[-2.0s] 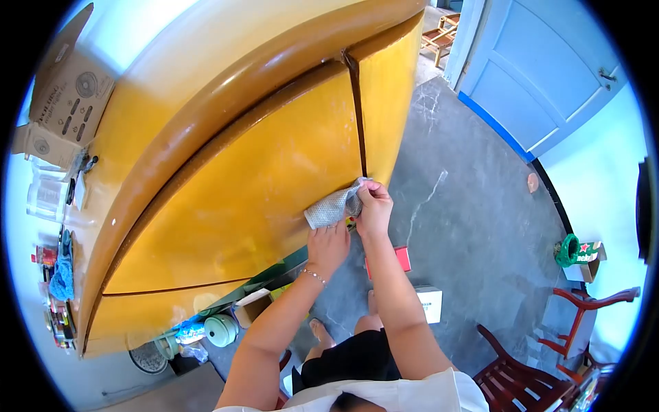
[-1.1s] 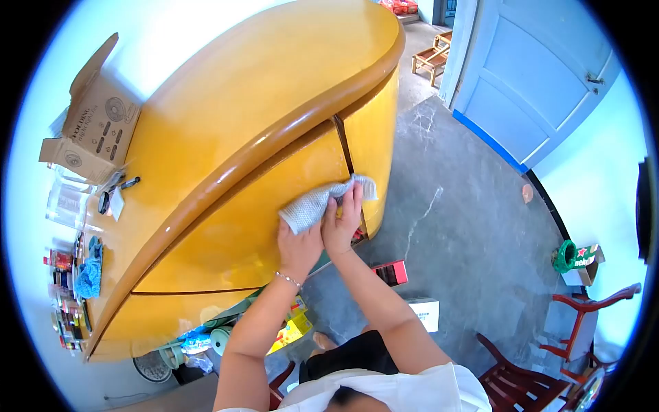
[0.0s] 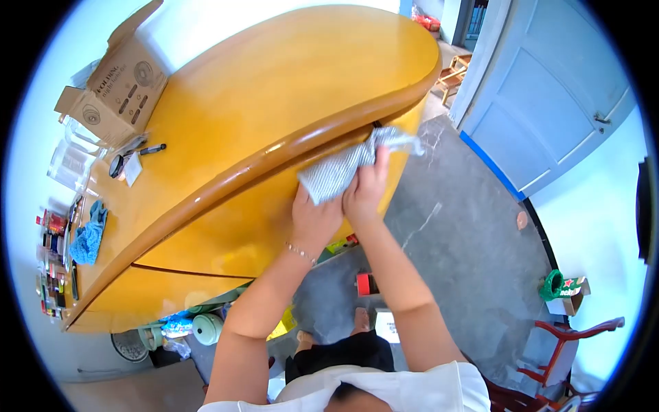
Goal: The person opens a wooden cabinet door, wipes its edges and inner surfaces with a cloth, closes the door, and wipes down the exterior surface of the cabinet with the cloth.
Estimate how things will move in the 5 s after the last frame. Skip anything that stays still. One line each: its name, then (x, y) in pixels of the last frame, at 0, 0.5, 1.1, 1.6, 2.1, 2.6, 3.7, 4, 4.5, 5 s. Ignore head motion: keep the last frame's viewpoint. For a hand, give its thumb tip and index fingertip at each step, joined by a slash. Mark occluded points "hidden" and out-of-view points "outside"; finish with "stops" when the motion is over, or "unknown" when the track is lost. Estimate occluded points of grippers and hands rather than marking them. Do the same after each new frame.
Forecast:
grey mesh cleaning cloth: (345, 167) (343, 170) (354, 158) (354, 156) (310, 171) (206, 231) (169, 260) (150, 269) (153, 271) (164, 278)
left hand: (341, 193)/(342, 172) (331, 203)/(336, 180) (350, 189)/(354, 164) (354, 188)/(356, 163) (306, 203)/(309, 181) (211, 254)/(208, 235) (188, 275)/(174, 261) (177, 284)/(161, 267) (177, 287)/(165, 267) (181, 287)/(167, 273)
right hand: (358, 166)/(359, 149) (346, 186)/(349, 168) (368, 171)/(367, 162) (368, 164)/(366, 143) (314, 175)/(334, 145) (210, 236)/(226, 210) (175, 277)/(167, 268) (152, 286)/(145, 273) (154, 290)/(147, 273) (172, 296)/(162, 288)

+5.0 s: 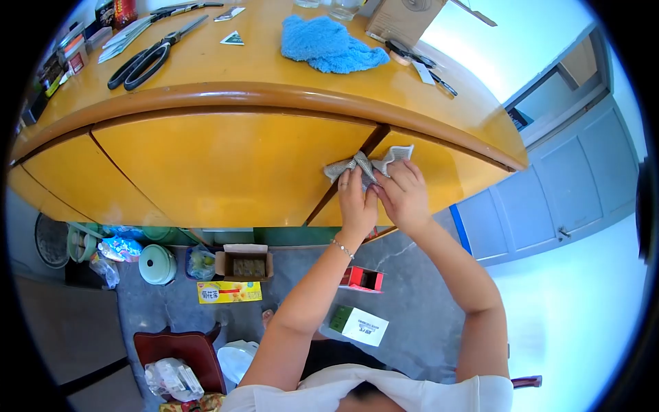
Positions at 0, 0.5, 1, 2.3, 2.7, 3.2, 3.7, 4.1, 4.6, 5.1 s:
grey mesh cleaning cloth: (366, 166) (387, 175) (423, 218) (368, 255) (367, 248) (376, 248) (396, 234) (395, 228) (387, 231) (381, 243)
yellow wooden cabinet door: (424, 185) (420, 185) (435, 206) (422, 217) (418, 218) (421, 218) (424, 215) (423, 217) (421, 218) (417, 222)
left hand: (372, 186)/(359, 165) (382, 194)/(363, 169) (416, 203)/(412, 187) (354, 241)/(348, 241) (388, 257)/(381, 241) (391, 257)/(397, 244) (405, 248)/(424, 237) (400, 238)/(414, 226) (394, 244)/(410, 232) (387, 250)/(405, 240)
right hand: (381, 188)/(378, 174) (430, 170)/(428, 142) (442, 214)/(442, 189) (446, 235)/(447, 210) (443, 235)/(447, 209) (437, 235)/(443, 212) (442, 224)/(441, 208) (442, 216)/(440, 206) stops

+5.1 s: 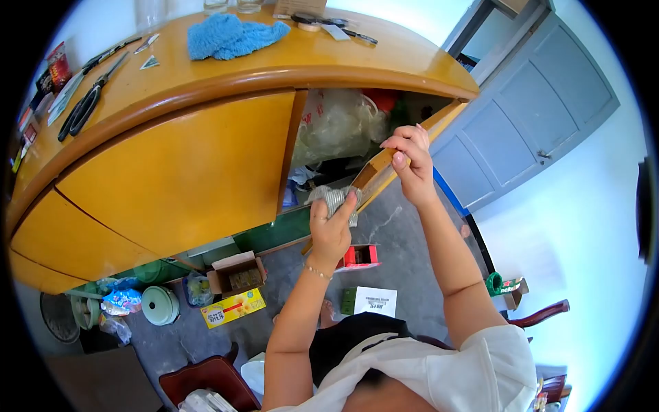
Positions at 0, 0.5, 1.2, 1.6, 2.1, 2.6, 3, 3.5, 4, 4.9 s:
grey mesh cleaning cloth: (336, 201) (342, 178) (329, 208) (308, 219) (311, 210) (315, 220) (316, 217) (314, 224) (311, 230) (316, 236)
yellow wooden cabinet door: (380, 177) (382, 169) (381, 176) (360, 174) (343, 182) (344, 188) (343, 183) (337, 183) (338, 187) (349, 189)
left hand: (345, 208)/(358, 190) (350, 193)/(363, 171) (340, 215)/(346, 198) (316, 221)/(317, 205) (324, 214)/(315, 193) (321, 223)/(312, 205) (321, 221)/(312, 203) (316, 229)/(307, 213) (316, 230)/(308, 214) (314, 236)/(307, 219)
right hand: (389, 153)/(386, 146) (391, 156)/(388, 148) (396, 162)/(391, 153) (381, 148)/(378, 139) (375, 135)/(367, 127) (377, 140)/(368, 130) (375, 139)/(367, 128) (376, 137)/(368, 127) (377, 140)/(369, 130) (384, 147)/(375, 137)

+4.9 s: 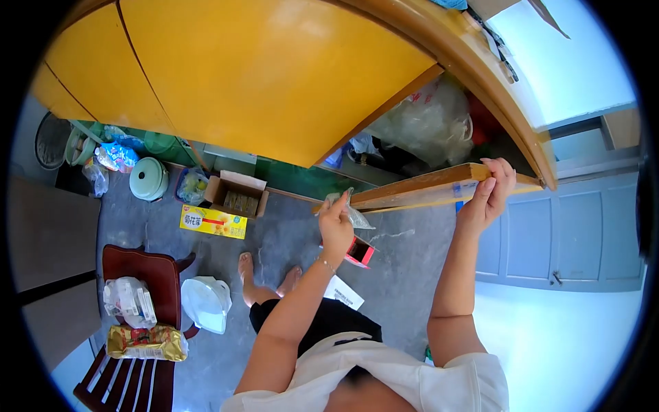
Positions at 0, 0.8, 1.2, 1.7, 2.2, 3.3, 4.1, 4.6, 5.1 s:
grey mesh cleaning cloth: (348, 211) (366, 201) (331, 210) (346, 204) (343, 210) (338, 216) (354, 215) (348, 210) (334, 217)
yellow wooden cabinet door: (427, 191) (416, 187) (401, 188) (400, 185) (411, 188) (400, 192) (400, 194) (400, 188) (387, 195)
left hand: (346, 209)/(352, 189) (366, 204)/(369, 181) (324, 209)/(324, 192) (341, 205)/(345, 186) (340, 212)/(343, 190) (331, 216)/(334, 197) (346, 219)/(346, 200) (344, 215)/(344, 193) (324, 218)/(322, 204)

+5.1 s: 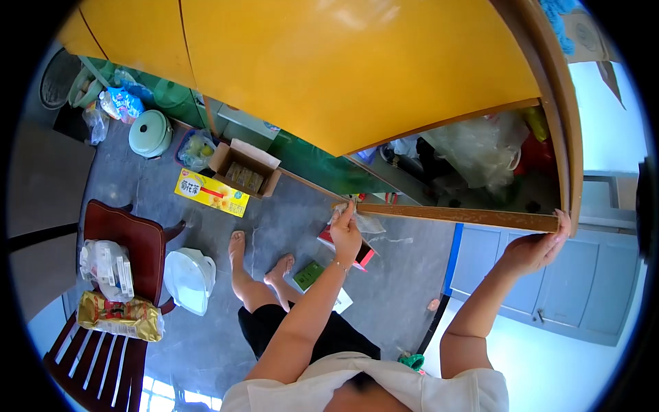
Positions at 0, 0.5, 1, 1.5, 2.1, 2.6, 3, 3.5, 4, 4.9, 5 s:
grey mesh cleaning cloth: (360, 218) (338, 224) (347, 219) (344, 219) (334, 223) (331, 241) (328, 234) (329, 225) (325, 227) (338, 246) (334, 246)
yellow wooden cabinet door: (448, 215) (439, 215) (439, 214) (429, 217) (415, 220) (383, 256) (377, 256) (375, 249) (371, 254) (381, 268) (383, 272)
left hand: (349, 218)/(351, 202) (325, 220)/(324, 211) (334, 213)/(332, 202) (334, 218)/(332, 206) (328, 213)/(333, 203) (327, 233)/(334, 226) (325, 237)/(329, 234) (329, 229)/(336, 229) (326, 232)/(334, 232) (342, 248)/(348, 241) (338, 247)/(342, 239)
right hand: (562, 236)/(556, 211) (562, 243)/(557, 216) (561, 239)/(559, 213) (558, 240)/(559, 216) (539, 210)/(562, 202) (399, 247)/(455, 290) (383, 245)/(421, 269) (384, 239)/(422, 261) (379, 247)/(418, 270) (383, 261)/(418, 285) (385, 266)/(421, 289)

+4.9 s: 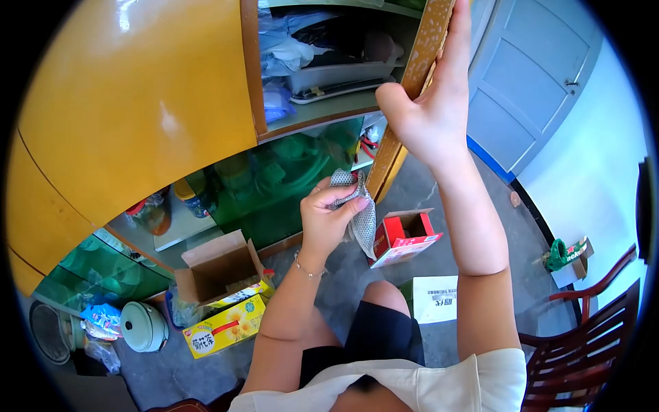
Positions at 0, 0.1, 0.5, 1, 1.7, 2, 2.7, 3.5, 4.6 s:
grey mesh cleaning cloth: (357, 209) (360, 223) (379, 250) (371, 241) (371, 240) (370, 242) (376, 238) (369, 242) (382, 241)
yellow wooden cabinet door: (414, 88) (424, 84) (424, 90) (424, 104) (415, 109) (422, 106) (424, 106) (425, 103) (445, 85)
left hand: (365, 203)/(358, 186) (364, 217)/(357, 203) (362, 235)/(362, 224) (363, 227)/(357, 211) (364, 230)/(356, 218) (365, 231)/(356, 220) (368, 232)/(356, 220) (370, 229)/(354, 223) (375, 216)/(356, 221)
right hand: (401, 79)/outside (413, 78)/outside (417, 84)/outside (416, 88)/(484, 1) (412, 94)/(475, 1) (420, 93)/(484, 3) (413, 98)/(492, 11) (414, 90)/(487, 3) (428, 100)/(493, 12)

